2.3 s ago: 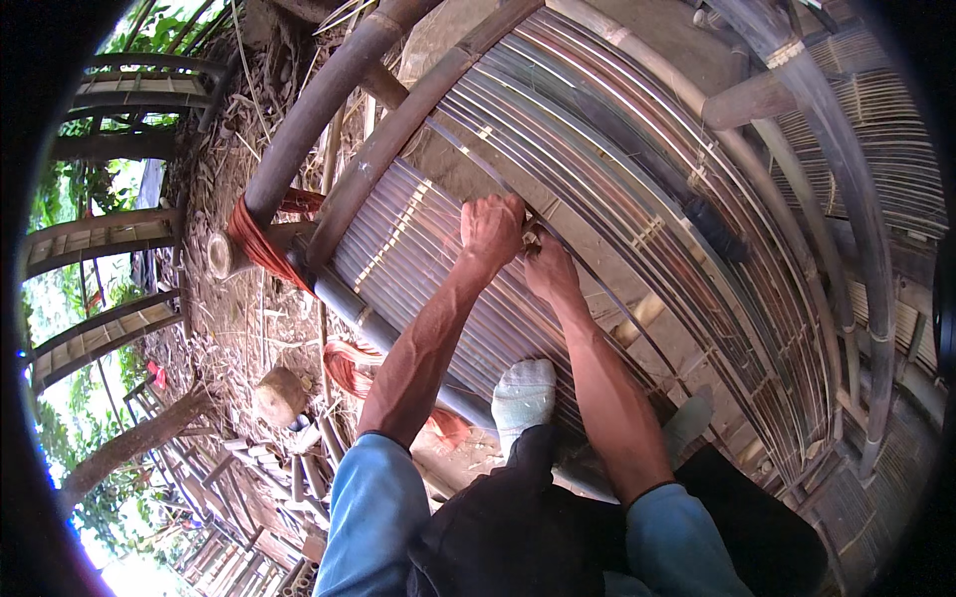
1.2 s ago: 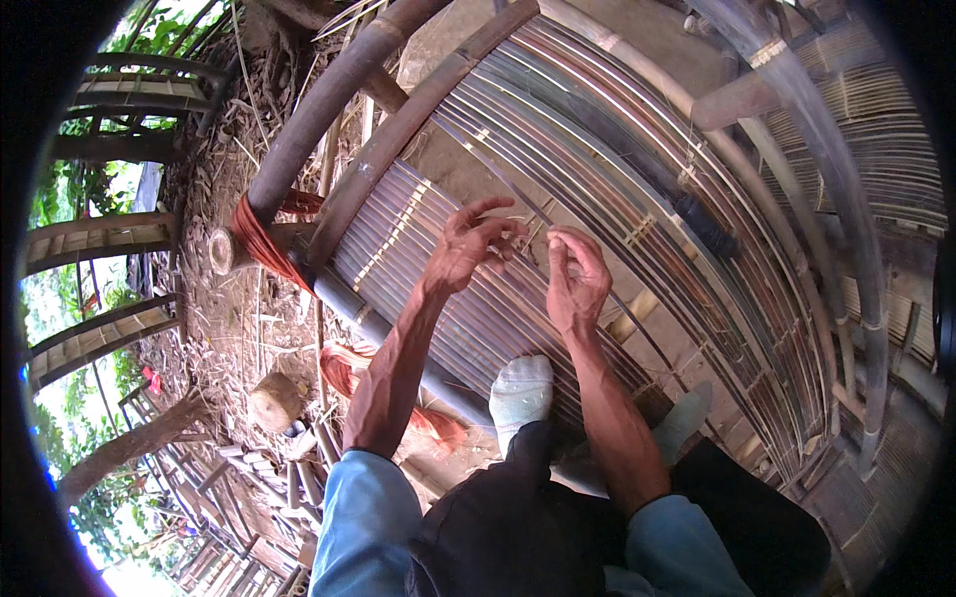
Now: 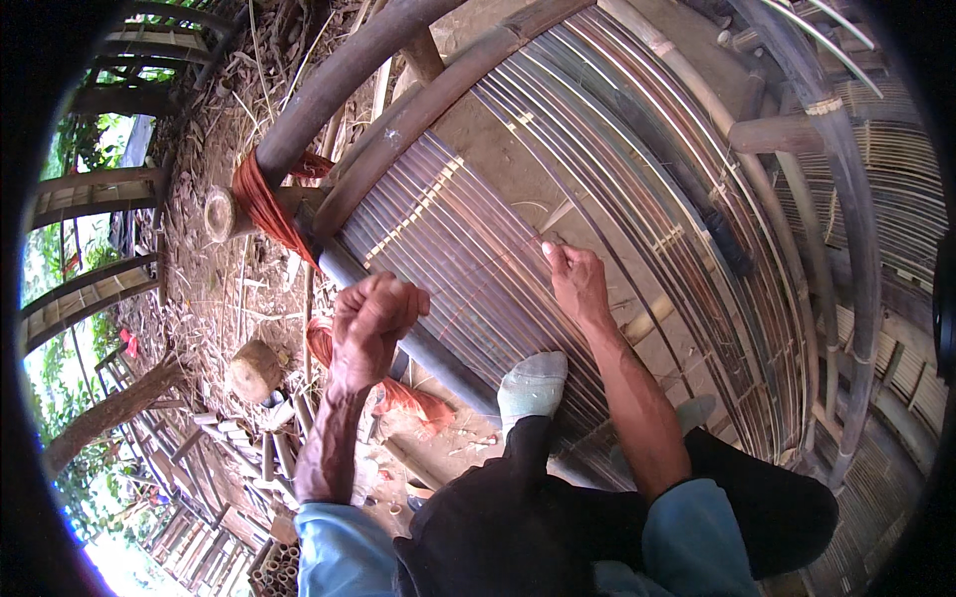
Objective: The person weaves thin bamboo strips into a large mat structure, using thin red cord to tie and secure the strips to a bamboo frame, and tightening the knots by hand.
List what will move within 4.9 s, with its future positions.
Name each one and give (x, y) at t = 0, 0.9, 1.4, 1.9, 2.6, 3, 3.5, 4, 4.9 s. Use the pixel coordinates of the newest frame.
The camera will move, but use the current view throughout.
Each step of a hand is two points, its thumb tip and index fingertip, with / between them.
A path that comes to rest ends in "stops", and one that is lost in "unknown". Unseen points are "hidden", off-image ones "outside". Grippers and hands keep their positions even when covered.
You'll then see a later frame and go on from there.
bundle of red cord: (269, 209) (269, 209) (295, 243) (277, 275) (276, 272) (272, 277) (271, 279) (276, 268) (279, 243)
long thin red cord: hidden hidden hidden hidden hidden hidden (354, 328) (386, 334) (636, 287)
left hand: (387, 282)/(378, 325) (344, 293)/(365, 302) (318, 278)/(316, 276) (325, 323)/(330, 314) (340, 324)/(343, 320) (339, 329)/(337, 333) (342, 328)/(339, 337) (333, 318)/(339, 320) (404, 361)/(391, 364)
right hand: (548, 246)/(554, 266) (478, 314)/(507, 312) (458, 317)/(451, 283) (361, 301)/(369, 249) (369, 305)/(368, 294) (370, 308)/(369, 307) (368, 335)/(367, 325) (416, 259)/(407, 273) unknown

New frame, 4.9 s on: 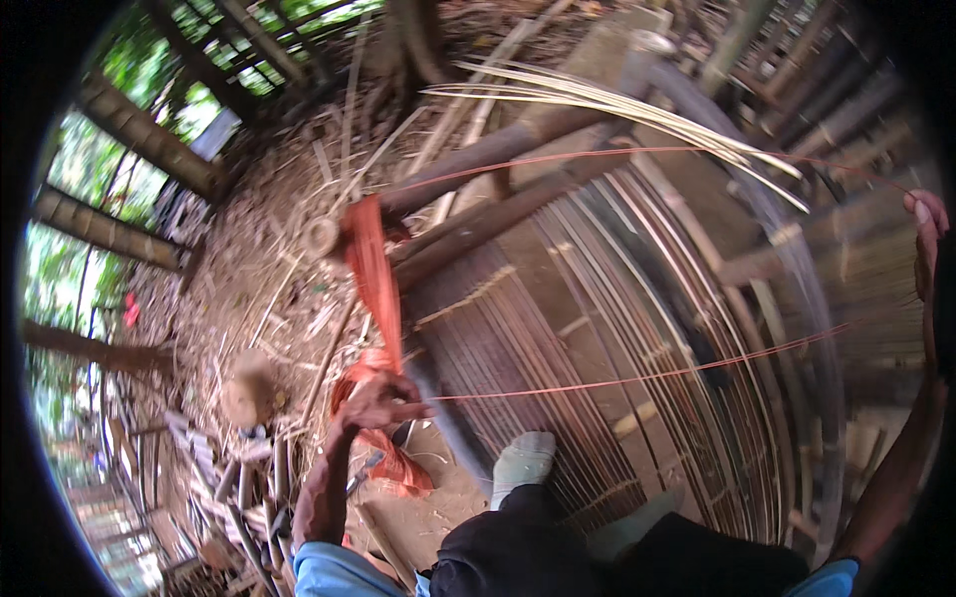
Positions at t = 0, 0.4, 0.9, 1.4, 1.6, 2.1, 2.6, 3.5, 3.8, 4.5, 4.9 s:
bundle of red cord: (373, 276) (421, 250) (451, 284) (482, 318) (482, 318) (482, 318) (482, 318) hidden hidden hidden hidden
long thin red cord: (627, 381) (671, 479) (560, 384) (594, 460) (611, 448) (600, 446) (682, 483) (759, 548) (818, 509) outside outside
left hand: (431, 407)/(416, 410) (474, 347)/(471, 352) (612, 393)/(601, 394) (602, 455)/(594, 456) (603, 454)/(599, 455) (521, 439)/(520, 427) (357, 417)/(359, 405) (825, 472)/(821, 473) (851, 466)/(848, 457) outside outside

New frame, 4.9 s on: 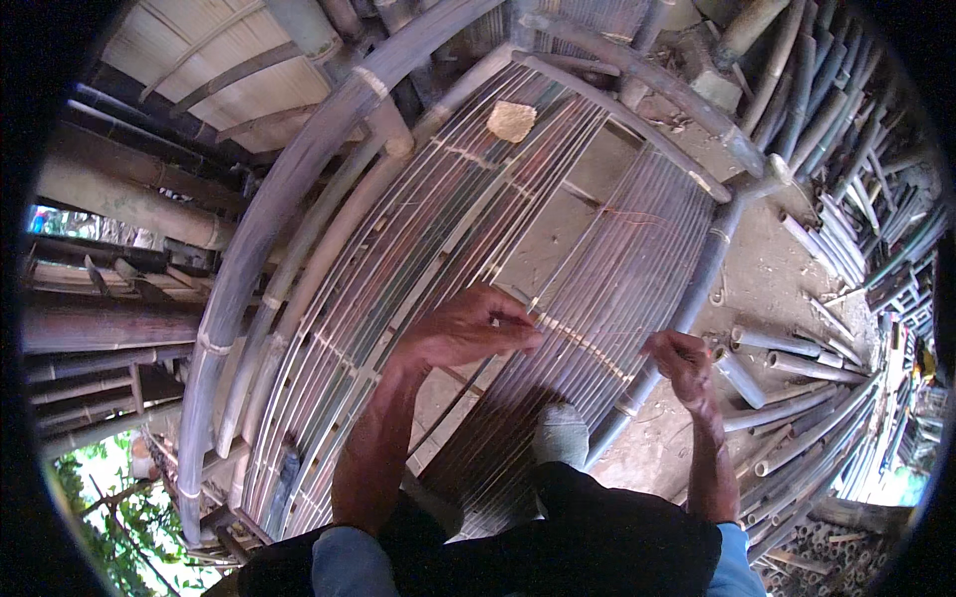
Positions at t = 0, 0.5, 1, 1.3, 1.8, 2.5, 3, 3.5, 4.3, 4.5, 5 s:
long thin red cord: (590, 343) (568, 329) (575, 331) (596, 340) (562, 316) (550, 309) (551, 314) (554, 318) (580, 356) (578, 356) (595, 352)
short thin red cord: (630, 216) (630, 216) (630, 216) (630, 216) (630, 216) (630, 216) (630, 216) (630, 216) (624, 215) (668, 235) (656, 241)
left hand: (537, 340)/(535, 337) (471, 241)/(493, 250) (543, 293)/(541, 283) (593, 334)/(566, 319) (559, 305)/(557, 298) (547, 286)/(554, 286) (555, 291)/(557, 289) (556, 291)/(560, 290) (538, 287)/(542, 292) (535, 285)/(539, 294) (558, 276)/(561, 283)
right hand: (654, 342)/(644, 354) (642, 393)/(636, 403) (644, 440)/(654, 423) (607, 348)/(602, 345) (571, 319)/(575, 316) (562, 321)/(565, 312) (562, 325)/(563, 320) (562, 330)/(564, 325) (623, 217)/(624, 208) (633, 220)/(637, 217) (661, 251)/(650, 258)

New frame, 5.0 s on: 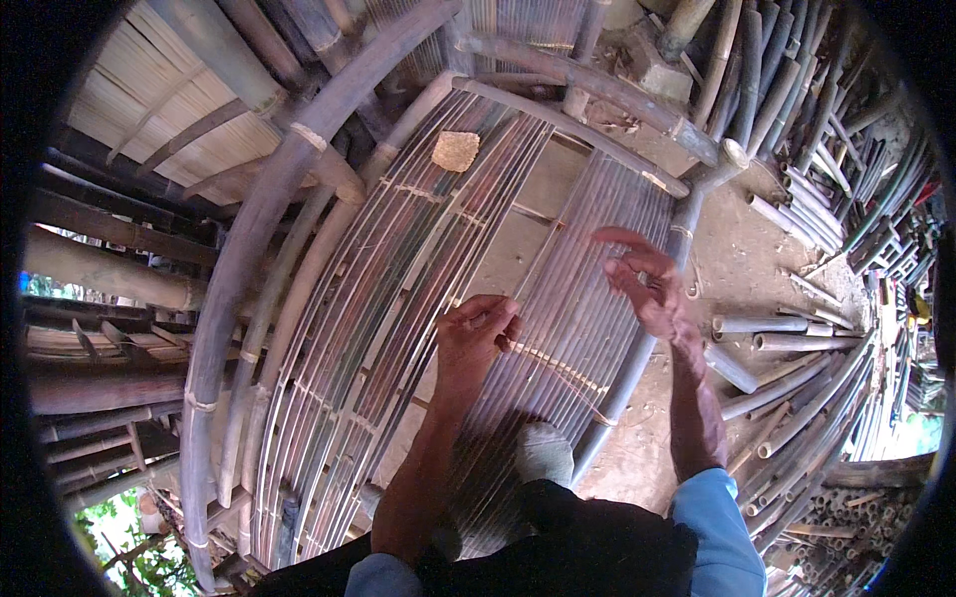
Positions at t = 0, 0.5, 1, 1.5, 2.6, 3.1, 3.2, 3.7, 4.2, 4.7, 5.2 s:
long thin red cord: (556, 373) (509, 316) (520, 318) (526, 320) (542, 298) (542, 297) (540, 297) (532, 306) (563, 316) (605, 360) (589, 287)
short thin red cord: (605, 254) (526, 281) (529, 291) (534, 295) (545, 280) (544, 282) (543, 282) (535, 289) (561, 291) (586, 315) (579, 256)
left hand: (509, 303)/(514, 309) (502, 301)/(506, 299) (518, 303)/(518, 299) (524, 312)/(524, 306) (538, 297)/(540, 284) (539, 300)/(531, 275) (537, 297)/(527, 275) (527, 300)/(538, 301) (548, 314)/(565, 336) (625, 418)/(608, 405) (584, 295)/(581, 272)
right hand: (610, 264)/(602, 271) (536, 301)/(530, 292) (536, 313)/(535, 309) (548, 312)/(548, 293) (552, 301)/(552, 296) (552, 297)/(550, 291) (551, 298)/(550, 289) (546, 304)/(540, 294) (572, 320)/(574, 314) (579, 334)/(583, 333) (580, 299)/(585, 287)

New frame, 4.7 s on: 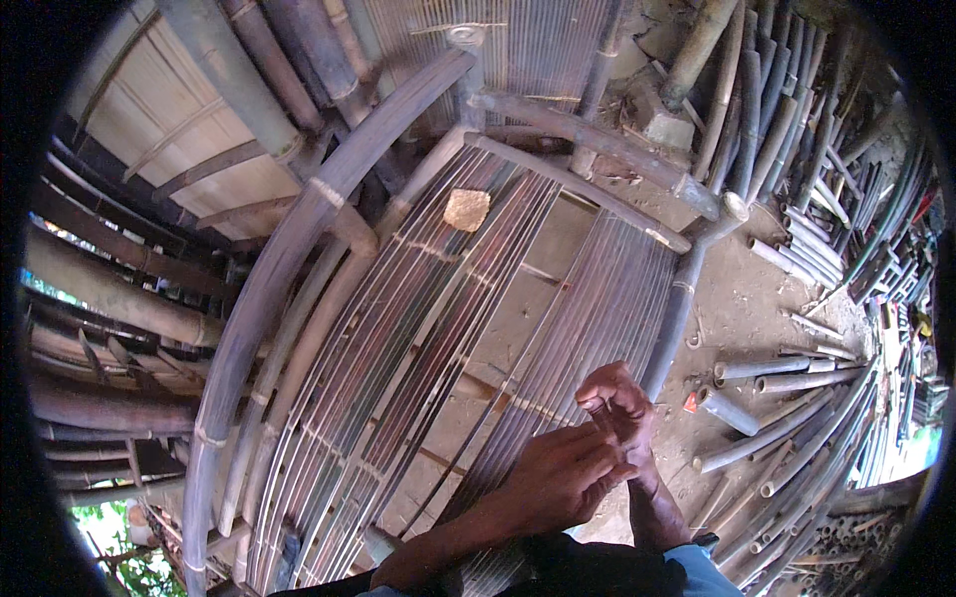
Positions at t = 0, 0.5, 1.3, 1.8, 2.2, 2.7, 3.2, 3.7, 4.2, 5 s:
long thin red cord: (606, 421) (594, 351) (561, 353) (559, 346) (562, 350) (554, 350) (554, 371) (565, 398) (595, 420) (656, 448)
short thin red cord: (590, 381) (585, 322) (561, 335) (560, 331) (563, 334) (555, 335) (555, 351) (565, 369) (589, 389) hidden
left hand: (624, 475)/(609, 463) (588, 359)/(586, 336) (560, 346)/(559, 332) (560, 351)/(555, 332) (558, 349)/(549, 330) (550, 353)/(533, 336) (542, 365)/(534, 355) (560, 393)/(558, 406) (623, 465)/(606, 467) (650, 504)/(637, 497)
right hand: (583, 396)/(587, 395) (585, 362)/(590, 351) (568, 357)/(589, 350) (571, 353)/(570, 346) (571, 351)/(574, 346) (564, 359)/(565, 349) (567, 369)/(562, 367) (583, 388)/(571, 391) (604, 394)/(593, 400) (679, 405)/(675, 389)

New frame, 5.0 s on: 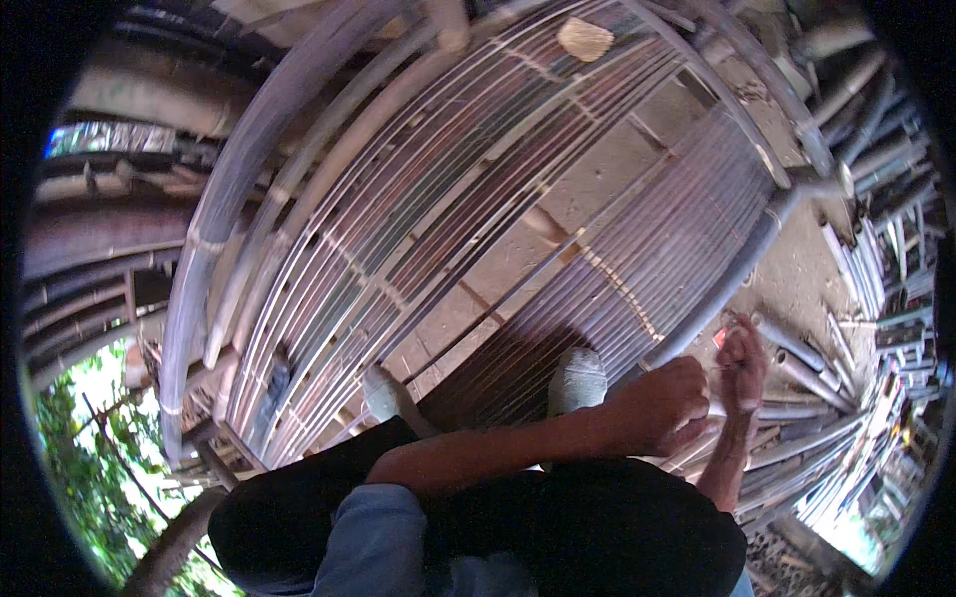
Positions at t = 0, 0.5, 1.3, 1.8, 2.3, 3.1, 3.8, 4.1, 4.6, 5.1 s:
long thin red cord: (714, 366) hidden hidden hidden hidden hidden (693, 200) (675, 179) (670, 164) (678, 163)
thin dark bamboo strip: (487, 313) (487, 313) (456, 370) (510, 318) (509, 321) (504, 321) (601, 226) (601, 226) hidden hidden
left hand: (702, 426)/(691, 412) (539, 314)/(531, 301) (513, 343)/(505, 328) (488, 342)/(480, 343) (487, 342)/(481, 347) (476, 349)/(471, 355) (581, 243)/(574, 227) (639, 158)/(630, 158) (644, 167)/(651, 179) (656, 167)/(641, 181)
right hand: (741, 332)/(739, 314) (581, 245)/(579, 236) (539, 286)/(542, 282) (526, 294)/(538, 280) (602, 204)/(604, 197) (605, 208)/(617, 215) (682, 198)/(690, 191) (691, 190)/(696, 186) (703, 152)/(684, 158) (704, 160)/(698, 172)

